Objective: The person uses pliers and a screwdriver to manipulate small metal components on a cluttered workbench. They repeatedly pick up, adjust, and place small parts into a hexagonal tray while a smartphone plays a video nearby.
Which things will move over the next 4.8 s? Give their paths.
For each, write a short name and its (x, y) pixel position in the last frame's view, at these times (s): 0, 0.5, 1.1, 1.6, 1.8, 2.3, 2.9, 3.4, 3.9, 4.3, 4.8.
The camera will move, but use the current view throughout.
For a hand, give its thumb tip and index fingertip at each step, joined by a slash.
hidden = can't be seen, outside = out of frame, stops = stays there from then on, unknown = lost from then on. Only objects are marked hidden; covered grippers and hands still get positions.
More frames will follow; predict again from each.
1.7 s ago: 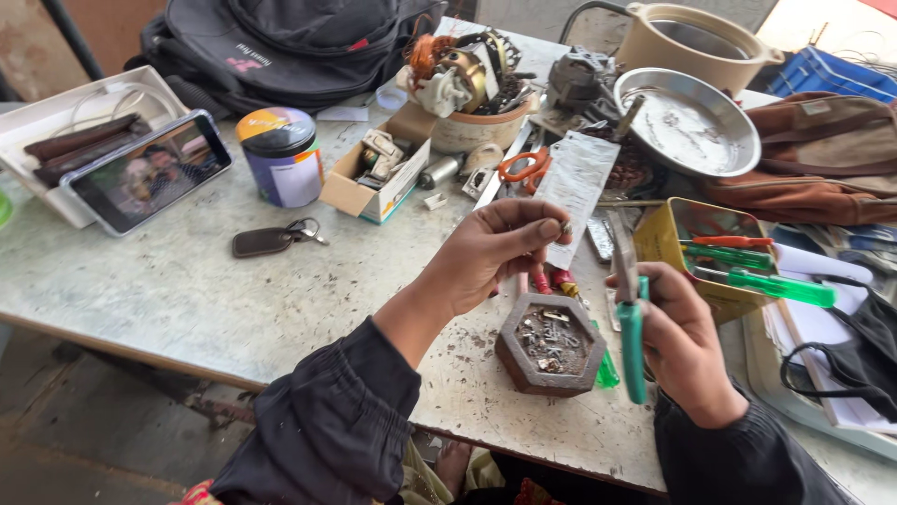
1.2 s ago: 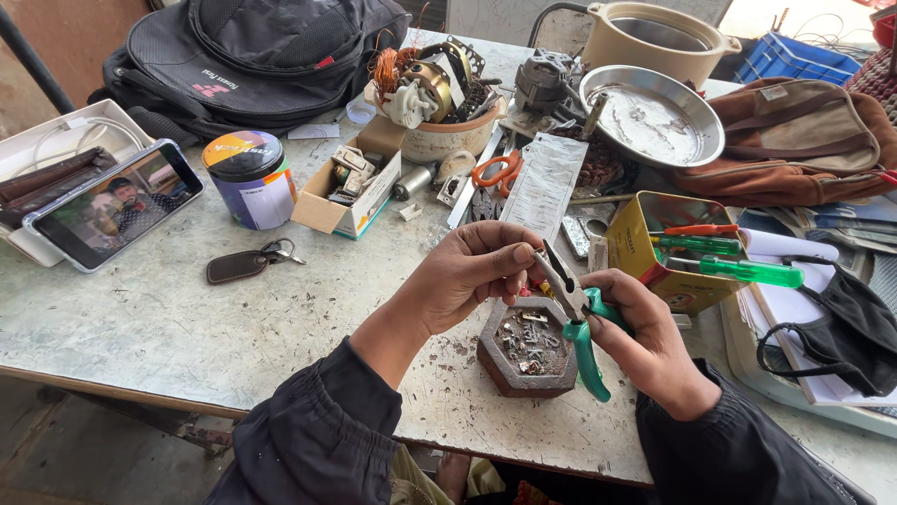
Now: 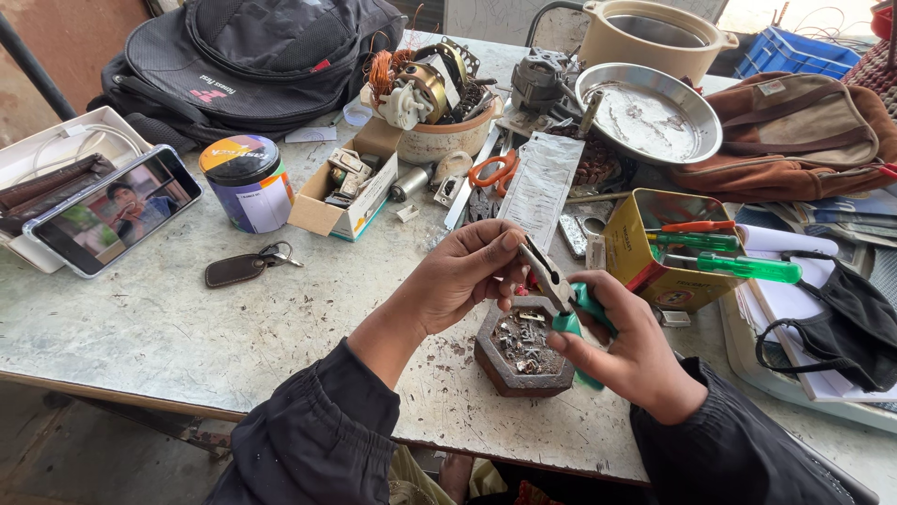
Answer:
green-handled long-nose pliers: (566, 304) (572, 275) (587, 282) (574, 302) (570, 305) (577, 307) (577, 302) (578, 322) (580, 325) (591, 317) (578, 307)
small metal component: (523, 238) (528, 233) (518, 233) (518, 234) (521, 236) (529, 244) (534, 247) (535, 252) (534, 252) (521, 239) (523, 237)
left hand: (504, 237)/(526, 248) (510, 232)/(529, 238) (498, 225)/(520, 237) (497, 227)/(520, 232) (498, 230)/(522, 234) (512, 240)/(531, 250) (529, 264)/(531, 248) (528, 266)/(535, 250) (517, 261)/(532, 248) (505, 245)/(514, 227) (504, 241)/(519, 224)
right hand: (551, 340)/(565, 284) (570, 311)/(582, 240) (588, 308)/(584, 251) (597, 324)/(567, 266) (586, 324)/(561, 268) (560, 335)/(565, 269) (559, 330)/(563, 296) (563, 355)/(541, 336) (576, 373)/(538, 349) (615, 320)/(541, 311) (602, 319)/(543, 281)

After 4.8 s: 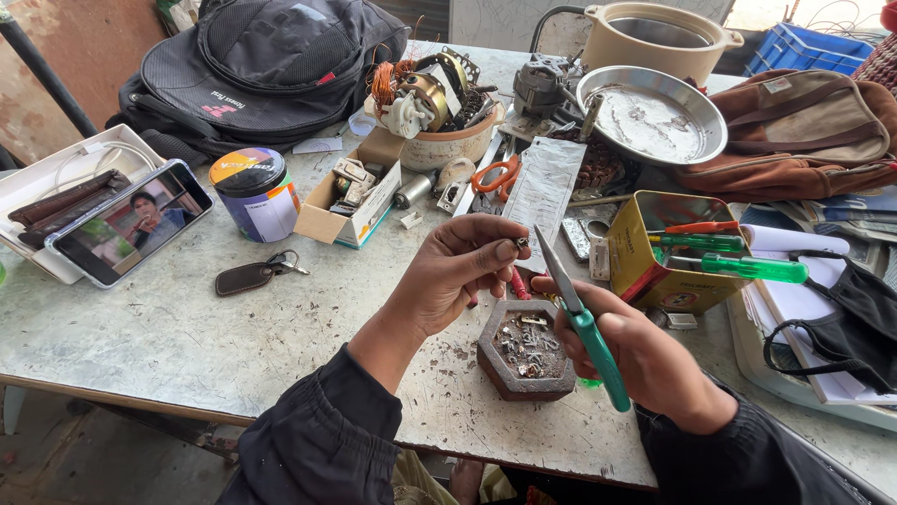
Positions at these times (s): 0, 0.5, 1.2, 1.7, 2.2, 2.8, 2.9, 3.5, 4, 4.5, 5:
small metal component: (521, 243) (517, 233) (523, 231) (522, 229) (530, 229) (533, 235) (532, 235) (538, 236) (547, 226) (553, 244) (535, 242)
left hand: (502, 246)/(518, 230) (495, 239)/(513, 225) (504, 241)/(506, 226) (510, 243)/(504, 230) (515, 246)/(511, 235) (520, 254)/(515, 244) (523, 255)/(517, 241) (520, 259)/(537, 231) (527, 247)/(538, 226) (528, 263)/(543, 238) (518, 257)/(535, 234)
right hand: (600, 323)/(543, 285) (607, 339)/(547, 287) (581, 336)/(568, 283) (578, 336)/(566, 283) (582, 340)/(557, 295) (564, 342)/(555, 297) (564, 342)/(554, 301) (589, 342)/(555, 312) (562, 334)/(575, 286) (574, 347)/(572, 316) (585, 369)/(555, 348)

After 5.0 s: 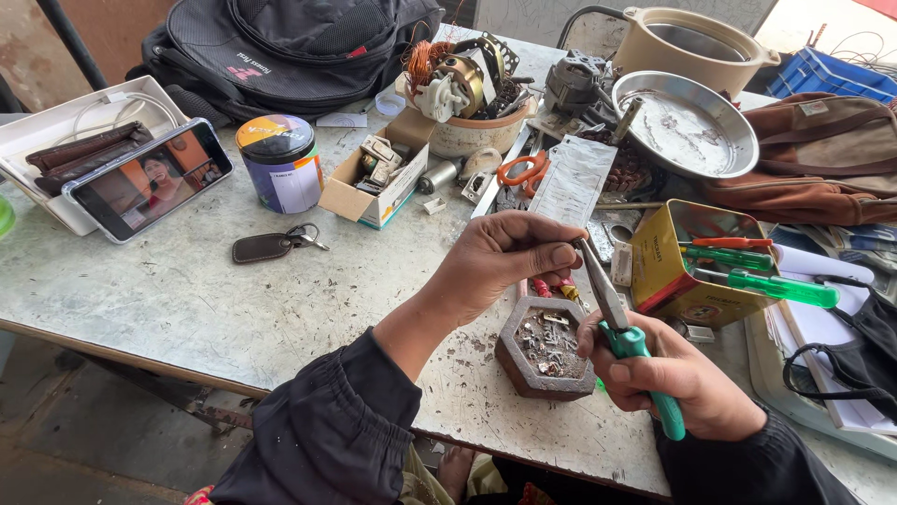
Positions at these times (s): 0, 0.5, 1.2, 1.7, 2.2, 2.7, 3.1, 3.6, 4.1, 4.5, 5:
green-handled long-nose pliers: (621, 328) (608, 306) (596, 318) (592, 318) (596, 314) (607, 316) (606, 322) (606, 314) (597, 308) (595, 304) (590, 311)
small metal component: (577, 243) (567, 245) (563, 239) (563, 237) (567, 237) (571, 244) (569, 241) (558, 223) (563, 227) (558, 226) (553, 229)
left hand: (560, 257)/(578, 235) (553, 251)/(568, 231) (543, 243)/(556, 225) (544, 241)/(557, 230) (548, 247)/(560, 234) (558, 253)/(566, 242) (559, 259)/(565, 241) (555, 237)/(564, 217) (554, 233)/(568, 214) (545, 231)/(558, 214) (546, 229)/(562, 214)
right hand: (618, 375)/(584, 351) (586, 340)/(616, 297) (609, 349)/(592, 296) (607, 352)/(592, 297) (616, 340)/(599, 293) (585, 350)/(598, 300) (588, 356)/(577, 316) (620, 338)/(583, 298) (611, 341)/(598, 292) (615, 339)/(602, 290) (585, 356)/(587, 305)

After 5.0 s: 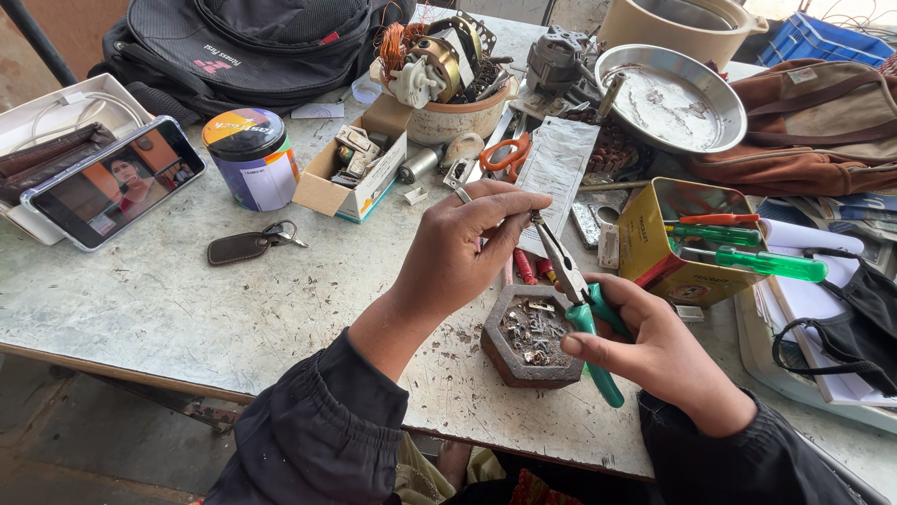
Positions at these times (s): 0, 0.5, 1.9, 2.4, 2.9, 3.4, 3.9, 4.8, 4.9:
green-handled long-nose pliers: (579, 296) (589, 306) (645, 275) (609, 272) (616, 268) (616, 265) (634, 255) (645, 260) (639, 265)
small metal component: (535, 215) (540, 225) (614, 190) (564, 198) (574, 191) (574, 189) (603, 177) (644, 172) (628, 181)
red-handled wire cutter: (533, 267) (533, 267) (533, 267) (533, 267) (533, 267) (533, 267) (545, 223) (615, 235) (606, 233)
pink-handled pliers: (506, 269) (506, 269) (506, 269) (502, 234) (469, 206) (457, 202) stops
left hand: (527, 216)/(542, 199) (537, 235)/(547, 211) (507, 230)/(491, 218) (481, 274)/(456, 239) (442, 209)/(434, 176) (554, 271)/(512, 258) (522, 236)/(526, 244) (572, 256)/(575, 231) (575, 255)/(570, 238)
right hand: (574, 342)/(576, 289) (594, 333)/(555, 296) (623, 304)/(606, 258) (602, 299)/(591, 261) (606, 292)/(594, 256) (608, 290)/(607, 249) (623, 280)/(618, 244) (627, 282)/(621, 237) (618, 288)/(612, 239)

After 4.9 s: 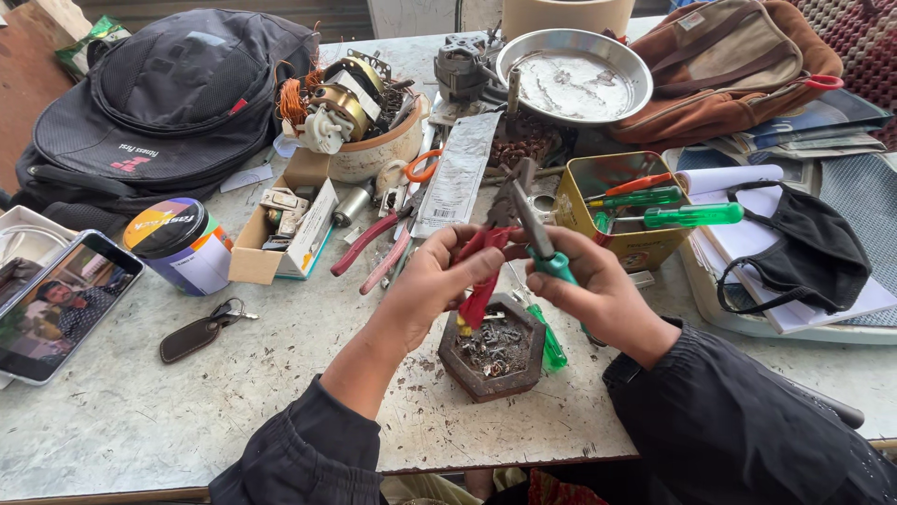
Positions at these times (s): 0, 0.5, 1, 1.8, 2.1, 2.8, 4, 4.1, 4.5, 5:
green-handled long-nose pliers: (547, 255) (548, 249) (543, 247) (542, 251) (542, 252) (539, 293) (534, 288) (535, 289) (543, 273) (529, 303)
small metal component: (514, 180) (502, 173) (490, 175) (489, 181) (486, 179) (479, 228) (478, 212) (475, 209) (450, 205) (462, 212)
red-handled wire cutter: (493, 238) (444, 221) (434, 227) (430, 234) (418, 240) (412, 284) (388, 294) (386, 290) (371, 277) (381, 276)
left hand: (488, 260)/(485, 243) (464, 241)/(454, 220) (467, 246)/(459, 214) (464, 248)/(454, 219) (465, 251)/(456, 226) (487, 296)/(477, 294) (488, 290)/(473, 275) (488, 282)/(464, 280) (472, 262)/(453, 265) (476, 267)/(454, 265)
right hand: (532, 283)/(518, 236) (533, 275)/(521, 238) (532, 275)/(523, 233) (533, 278)/(522, 233) (531, 278)/(520, 232) (537, 322)/(505, 284) (529, 321)/(504, 281) (527, 318)/(505, 271) (552, 293)/(510, 247) (546, 336)/(513, 276)

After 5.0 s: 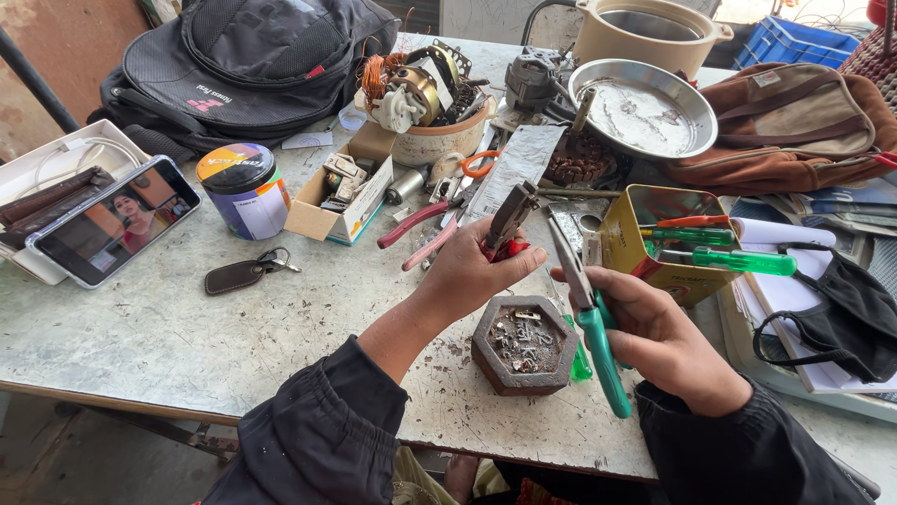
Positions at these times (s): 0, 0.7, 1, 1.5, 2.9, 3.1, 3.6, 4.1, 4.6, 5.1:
green-handled long-nose pliers: (586, 304) (591, 308) (593, 286) (608, 275) (584, 285) (589, 283) (631, 265) (631, 259) (611, 279) (612, 267)
small metal component: (538, 205) (547, 214) (547, 210) (548, 219) (557, 199) (554, 203) (562, 207) (555, 213) (556, 229) (549, 219)
red-handled wire cutter: (502, 236) (509, 245) (508, 240) (503, 244) (529, 248) (520, 243) (514, 243) (513, 248) (516, 256) (496, 236)
left hand: (542, 259)/(517, 255) (545, 268)/(516, 267) (542, 254)/(506, 260) (532, 264)/(504, 269) (559, 275)/(544, 267) (552, 265)/(534, 253) (543, 267)/(510, 263) (545, 284)/(511, 285) (547, 290)/(532, 288) (505, 246)/(501, 231)
right hand: (599, 338)/(573, 276) (592, 355)/(568, 279) (579, 316)/(584, 258) (593, 295)/(601, 243) (597, 300)/(564, 280) (598, 301)/(573, 280) (621, 287)/(627, 240) (623, 283)/(627, 230) (606, 303)/(597, 261) (614, 297)/(617, 248)

